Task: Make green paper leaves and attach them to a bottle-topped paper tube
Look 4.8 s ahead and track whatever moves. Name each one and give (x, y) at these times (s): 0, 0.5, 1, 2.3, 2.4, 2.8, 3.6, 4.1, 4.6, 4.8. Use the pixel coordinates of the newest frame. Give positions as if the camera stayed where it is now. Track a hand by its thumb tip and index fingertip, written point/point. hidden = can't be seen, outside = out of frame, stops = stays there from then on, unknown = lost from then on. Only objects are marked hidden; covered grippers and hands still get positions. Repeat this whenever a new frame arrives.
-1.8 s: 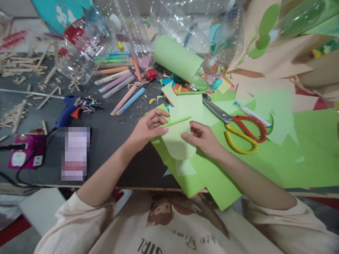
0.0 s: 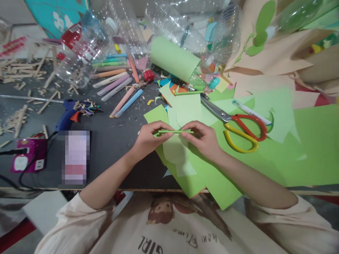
left hand: (176, 133)/(172, 133) (175, 130)/(169, 129) (173, 129)/(169, 129) (171, 132)/(170, 133) (171, 134)/(171, 133) (171, 136)/(173, 137) (170, 136)/(172, 137) (171, 135)/(171, 136) (170, 129)/(165, 132) (168, 126)/(159, 128)
right hand: (178, 134)/(181, 133) (182, 130)/(185, 129) (182, 130)/(185, 130) (180, 134)/(180, 130) (179, 134)/(181, 134) (179, 133)/(179, 136) (178, 135)/(180, 138) (179, 135)/(174, 136) (181, 132)/(179, 132) (183, 129)/(181, 130)

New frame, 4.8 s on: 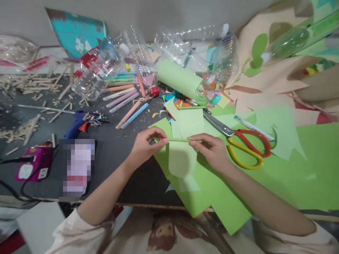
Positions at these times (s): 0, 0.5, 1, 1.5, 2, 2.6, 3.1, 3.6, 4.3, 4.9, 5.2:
pale green paper cutout with rolled green edge: (182, 157) (181, 158) (180, 156) (180, 160) (180, 160) (179, 157) (178, 157) (178, 157) (179, 155) (182, 149) (181, 151)
left hand: (173, 140)/(164, 140) (173, 141)/(167, 137) (160, 128)/(164, 131) (177, 148)/(177, 143) (178, 148)/(179, 143) (175, 141)/(177, 140) (175, 142)/(176, 140) (176, 141)/(173, 141) (175, 138)/(166, 139) (142, 114)/(145, 140) (154, 122)/(151, 142)
right hand: (187, 142)/(185, 143) (187, 144)/(184, 144) (189, 144)/(185, 144) (186, 146)/(182, 145) (186, 146)/(183, 145) (186, 144)/(185, 141) (187, 143)/(186, 141) (186, 143)/(186, 143) (189, 142)/(185, 141) (194, 137)/(194, 135) (192, 138)/(193, 137)

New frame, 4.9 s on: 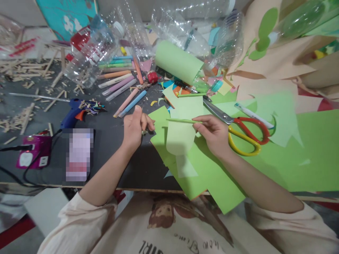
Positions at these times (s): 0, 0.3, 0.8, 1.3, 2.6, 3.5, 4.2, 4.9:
pale green paper cutout with rolled green edge: (180, 137) (179, 139) (175, 146) (172, 138) (156, 122) hidden (165, 119) hidden
notched bright green paper sheet: (160, 126) (160, 126) (160, 126) (160, 126) (160, 126) (160, 126) (164, 149) (163, 125)
left hand: (138, 100)/(142, 128) (152, 109)/(148, 130) (171, 129)/(172, 131) (164, 122)/(165, 124) (151, 119)/(160, 119) (150, 120)/(158, 112) (152, 120)/(154, 111) (128, 96)/(150, 107)
right hand: (192, 124)/(192, 123) (190, 126)/(192, 125) (186, 130)/(187, 132) (191, 127)/(194, 140) (196, 142)/(197, 141) (185, 149)/(190, 151) (163, 165)/(158, 138) (185, 123)/(184, 122)

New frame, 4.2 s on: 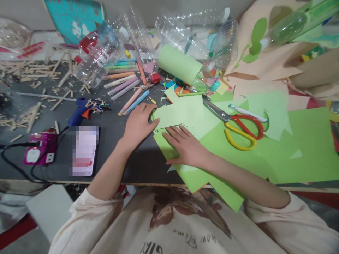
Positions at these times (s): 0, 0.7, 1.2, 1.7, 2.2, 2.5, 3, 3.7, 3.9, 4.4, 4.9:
pale green paper cutout with rolled green edge: (167, 116) hidden hidden hidden (149, 117) stops
notched bright green paper sheet: (167, 145) (167, 121) (173, 122) (172, 117) (176, 131) (175, 142) (173, 125) (171, 129) (171, 129) (171, 132) (173, 132)
left hand: (154, 117)/(156, 110) (134, 93)/(154, 105) (159, 115)/(158, 114) (163, 112)/(160, 111) (176, 132)/(172, 123) (161, 128)/(161, 125) (163, 127)/(162, 122) (162, 125)/(166, 116) (163, 128)/(168, 116) (162, 128)/(171, 123) (168, 148)/(171, 132)
right hand: (165, 161)/(161, 135) (187, 119)/(185, 119) (194, 116)/(191, 117) (187, 128)/(187, 134) (188, 118)/(190, 117) (180, 128)/(186, 127) (193, 114)/(195, 119) (193, 121)/(193, 120) (193, 122)/(192, 122) (193, 131)/(179, 122) (187, 141)/(177, 135)

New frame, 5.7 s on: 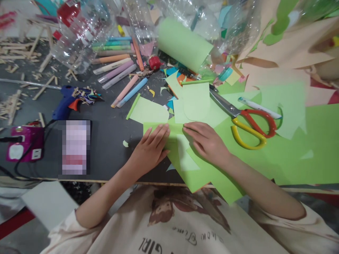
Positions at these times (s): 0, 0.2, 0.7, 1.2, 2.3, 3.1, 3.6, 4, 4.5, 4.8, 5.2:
notched bright green paper sheet: (174, 131) (174, 131) (173, 129) (176, 123) (173, 128) stops
left hand: (166, 149)/(170, 131) (167, 149)/(170, 131) (169, 151)/(174, 132) (168, 139)/(173, 122) (167, 148)/(166, 129) (168, 150)/(165, 130) (168, 149)/(166, 130) (169, 149)/(165, 130) (169, 145)/(169, 128) stops
right hand: (192, 138)/(179, 131) (192, 137)/(179, 131) (190, 134)/(178, 125) (197, 123)/(183, 110) (192, 131)/(186, 133) (190, 133)/(183, 131) (190, 134)/(181, 132) (190, 134)/(181, 132) (190, 137)/(181, 134) (206, 122)/(197, 112) (187, 136)/(174, 130)

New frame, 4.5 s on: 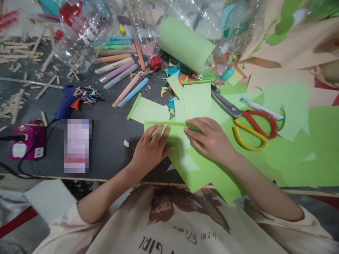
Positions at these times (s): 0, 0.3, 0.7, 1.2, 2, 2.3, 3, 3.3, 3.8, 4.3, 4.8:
notched bright green paper sheet: (175, 130) (174, 129) (174, 130) (174, 130) (177, 127) (173, 129) (175, 129) (174, 128) (174, 128) (181, 124) (172, 96)
left hand: (169, 145)/(170, 128) (169, 145)/(171, 128) (168, 145)/(170, 128) (169, 145)/(170, 128) (169, 144)/(171, 129) (169, 144)/(170, 128) (166, 142)/(169, 128) (159, 139)/(161, 122) (156, 134)/(158, 124) (168, 126)/(172, 120) (162, 102)/(155, 104)
right hand: (191, 137)/(182, 134) (208, 122)/(198, 113) (188, 137)/(175, 130) (187, 137)/(178, 131) (173, 141)/(168, 135) (181, 137)/(177, 129) (199, 136)/(197, 125) (201, 135)/(199, 126) (200, 135)/(198, 133) (199, 127)/(190, 116) (191, 113)/(185, 98)

